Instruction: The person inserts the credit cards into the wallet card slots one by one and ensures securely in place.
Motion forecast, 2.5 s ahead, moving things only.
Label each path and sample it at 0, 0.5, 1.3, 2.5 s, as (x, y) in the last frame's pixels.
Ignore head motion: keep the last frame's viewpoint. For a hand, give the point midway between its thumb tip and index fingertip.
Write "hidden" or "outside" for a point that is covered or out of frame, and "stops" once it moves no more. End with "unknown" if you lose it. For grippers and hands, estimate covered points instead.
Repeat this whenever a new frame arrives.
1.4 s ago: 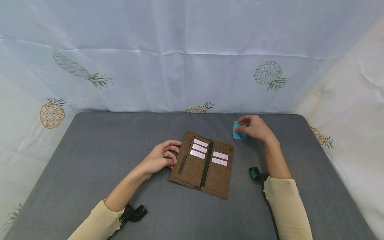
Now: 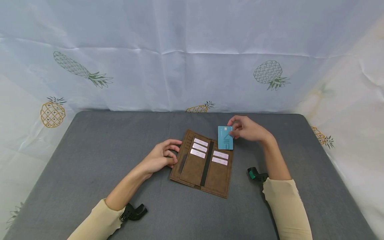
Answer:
blue credit card: (226, 138) (223, 141) (222, 147) (220, 148)
right hand: (230, 131) (228, 135) (227, 144) (231, 135)

